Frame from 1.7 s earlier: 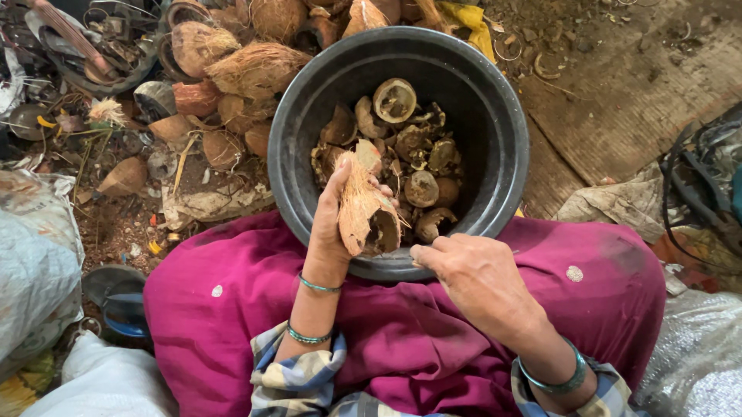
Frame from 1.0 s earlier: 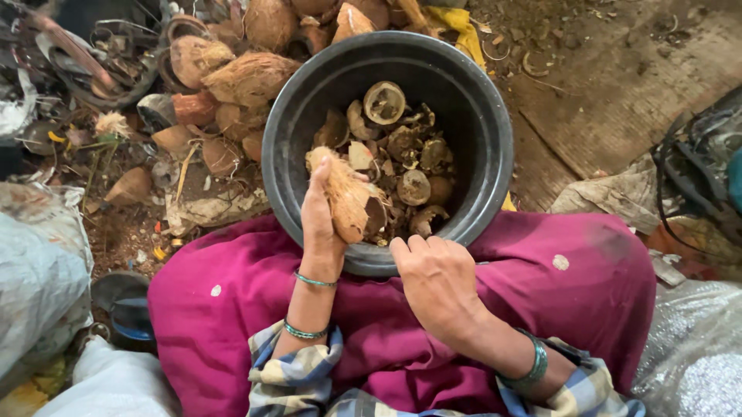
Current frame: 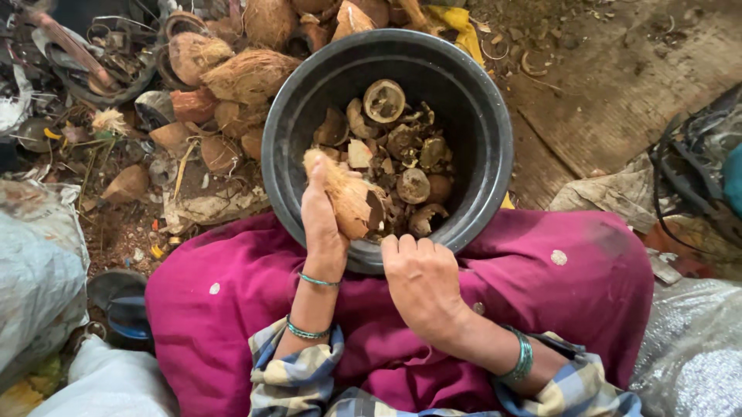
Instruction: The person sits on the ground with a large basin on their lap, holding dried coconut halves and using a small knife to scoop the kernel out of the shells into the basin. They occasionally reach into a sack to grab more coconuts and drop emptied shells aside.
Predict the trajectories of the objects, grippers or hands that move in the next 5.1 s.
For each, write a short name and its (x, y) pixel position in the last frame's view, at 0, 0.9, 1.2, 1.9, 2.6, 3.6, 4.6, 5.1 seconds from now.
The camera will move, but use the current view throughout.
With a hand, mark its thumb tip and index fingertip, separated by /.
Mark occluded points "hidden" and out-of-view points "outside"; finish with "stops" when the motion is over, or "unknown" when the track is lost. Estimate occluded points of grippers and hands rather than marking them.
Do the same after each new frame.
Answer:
pointed fibrous coconut shell: (351, 199) (341, 192) (348, 197) (341, 191) (347, 192) (374, 196) (350, 198) (358, 201)
small bent metal knife: (376, 239) (388, 201) (390, 235) (375, 230) (399, 224) hidden (396, 235) hidden
left hand: (316, 161)/(341, 166) (300, 164)/(320, 156) (306, 161)/(323, 160) (309, 161)/(334, 158) (317, 154)/(346, 149) (353, 158)/(377, 160) (319, 158)/(355, 161) (334, 160)/(361, 162)
right hand: (396, 258)/(396, 256) (415, 216)/(410, 200) (425, 243)/(417, 237) (399, 249)/(400, 247) (434, 235)/(429, 229) (399, 257)/(402, 256) (424, 250)/(422, 247) (416, 258)/(412, 252)

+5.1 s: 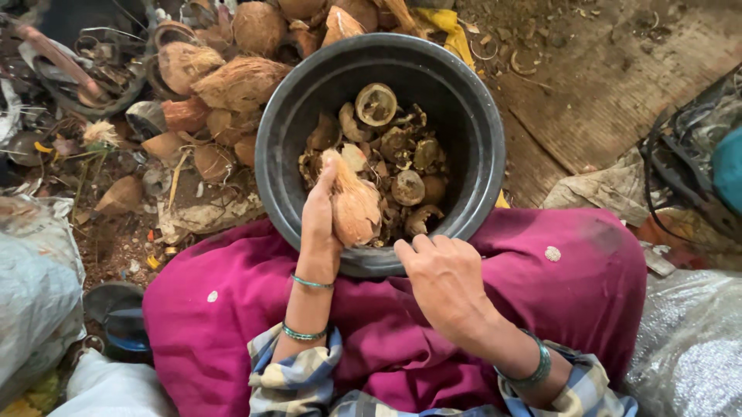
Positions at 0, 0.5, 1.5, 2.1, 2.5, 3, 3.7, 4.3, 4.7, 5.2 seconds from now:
pointed fibrous coconut shell: (354, 205) (343, 205) (338, 192) (337, 197) (347, 199) (345, 193) (331, 200) (344, 219) (346, 206) (320, 190)
small bent metal knife: hidden hidden (406, 185) (386, 223) (404, 203) (425, 181) (392, 228) (375, 245) (373, 237) (369, 227)
left hand: (329, 165)/(355, 166) (311, 162)/(347, 164) (296, 167)/(322, 157) (300, 167)/(329, 158) (311, 164)/(335, 158) (320, 169)/(320, 162) (294, 166)/(318, 164) (323, 165)/(344, 185) (310, 161)/(353, 174) (267, 176)/(302, 162)
right hand: (413, 260)/(409, 255) (426, 264)/(411, 248) (432, 205)/(436, 202) (416, 237)/(413, 232) (417, 240)/(407, 237) (448, 199)/(452, 203) (426, 245)/(431, 247) (391, 273)/(399, 272) (375, 266)/(380, 262) (384, 233)/(383, 234)

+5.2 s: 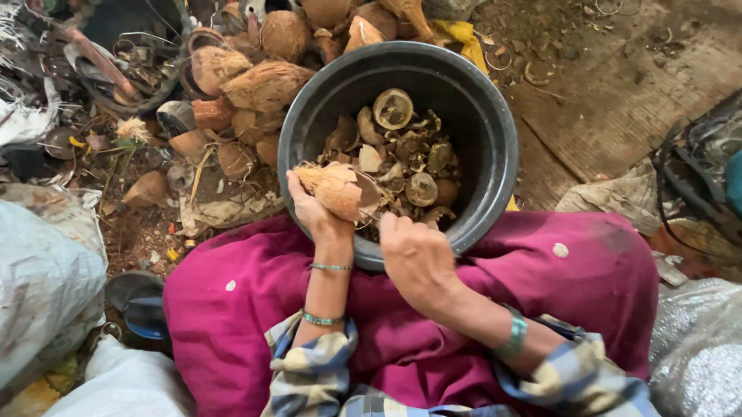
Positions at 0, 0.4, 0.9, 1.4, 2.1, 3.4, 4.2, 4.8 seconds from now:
pointed fibrous coconut shell: (336, 190) (344, 194) (360, 217) (353, 201) (342, 187) (341, 180) (344, 180) (350, 188)
small bent metal knife: (384, 224) (382, 217) hidden hidden (375, 216) (414, 184) (424, 185) (406, 175)
left hand: (286, 174)/(320, 162) (314, 162)/(340, 161) (340, 162)/(363, 181) (314, 161)/(349, 168) (287, 166)/(316, 158) (290, 161)/(325, 153) (290, 165)/(313, 155) (297, 158)/(327, 154)
right hand: (397, 231)/(396, 232) (413, 230)/(420, 232) (415, 273)/(415, 275) (392, 252)/(392, 253) (397, 222)/(398, 225) (442, 197)/(447, 200) (442, 189)/(440, 188) (431, 188)/(429, 184)

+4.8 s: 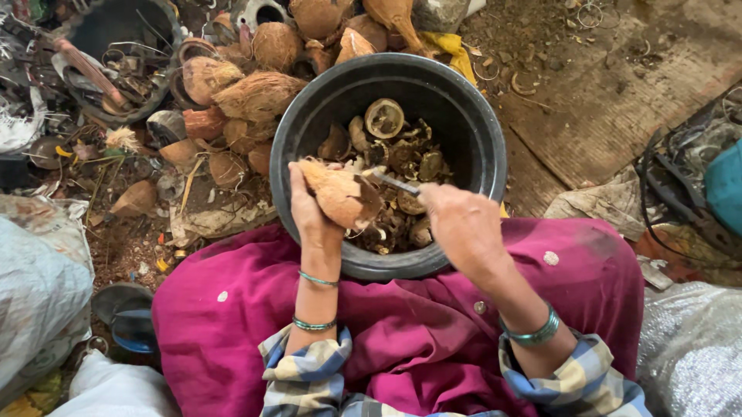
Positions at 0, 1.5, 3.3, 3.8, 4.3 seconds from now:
pointed fibrous coconut shell: (342, 196) (351, 185) hidden outside outside
small bent metal knife: (398, 183) (432, 194) (421, 200) (415, 205) (404, 215)
left hand: (289, 166)/(319, 162) (352, 182)/(344, 167) unknown
right hand: (423, 196)/(421, 191) (449, 197)/(466, 203) (436, 198)/(442, 187) (432, 205)/(437, 195) (420, 214)/(430, 207)

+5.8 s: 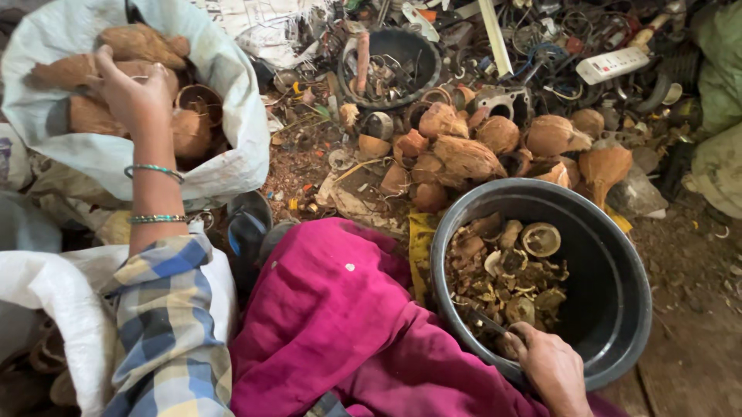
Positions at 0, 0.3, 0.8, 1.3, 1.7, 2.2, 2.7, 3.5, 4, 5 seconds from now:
small bent metal knife: (492, 324) (490, 326) (490, 336) (479, 333) (478, 328) (474, 336) (476, 330) (503, 283) (494, 299) (513, 279)
grey coconut shell half: (377, 125) (377, 125) (377, 125) (377, 125) (377, 125) (374, 127) (368, 133) (423, 269) (524, 307) (481, 315)
left hand: (160, 60)/(100, 34) (266, 76)/(241, 51) (391, 145)/(388, 131) (368, 133)/(365, 125) (375, 145)/(372, 131) (382, 151)/(379, 138) (345, 126)/(340, 117) (379, 200)/(435, 213) (484, 282)/(515, 276) (458, 270)/(500, 289)
right hand: (508, 336)/(515, 332) (508, 339)/(515, 334) (501, 345)/(509, 341) (493, 344)/(501, 343) (491, 339)/(500, 339) (486, 348)/(499, 351) (490, 341)/(499, 341) (500, 313)/(498, 305) (505, 320)/(479, 320) (508, 316)/(498, 300)

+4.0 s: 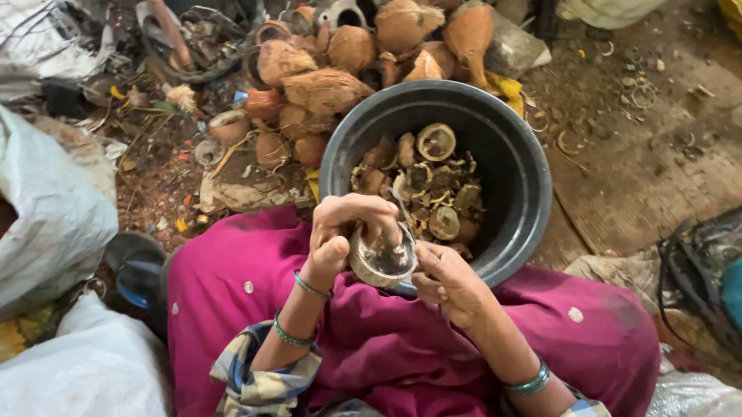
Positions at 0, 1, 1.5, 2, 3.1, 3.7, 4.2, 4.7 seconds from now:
small bent metal knife: (405, 228) (414, 201) (432, 191) (428, 196) (429, 193) (429, 199) (423, 202) (438, 188)
grey coconut shell half: (383, 254) (384, 258) (292, 205) outside hidden (13, 201) stops
reddish coconut shell piece: (263, 104) (263, 104) (263, 104) (263, 104) (263, 104) (263, 104) (271, 124) (359, 192)
pale blue woven sack: (49, 214) (49, 214) (49, 214) (49, 214) outside (50, 204) stops
left hand: (341, 243)/(392, 210) (336, 230)/(397, 222) (258, 168)/(293, 165) outside outside (261, 126)/(236, 97) (267, 141)/(268, 133) (330, 208)/(334, 194)
right hand: (419, 246)/(401, 254) (421, 240)/(411, 227) (439, 229)/(428, 222) (435, 234)/(426, 225) (437, 230)/(429, 223) (437, 234)/(430, 225) (434, 237)/(426, 227) (434, 226)/(431, 213)

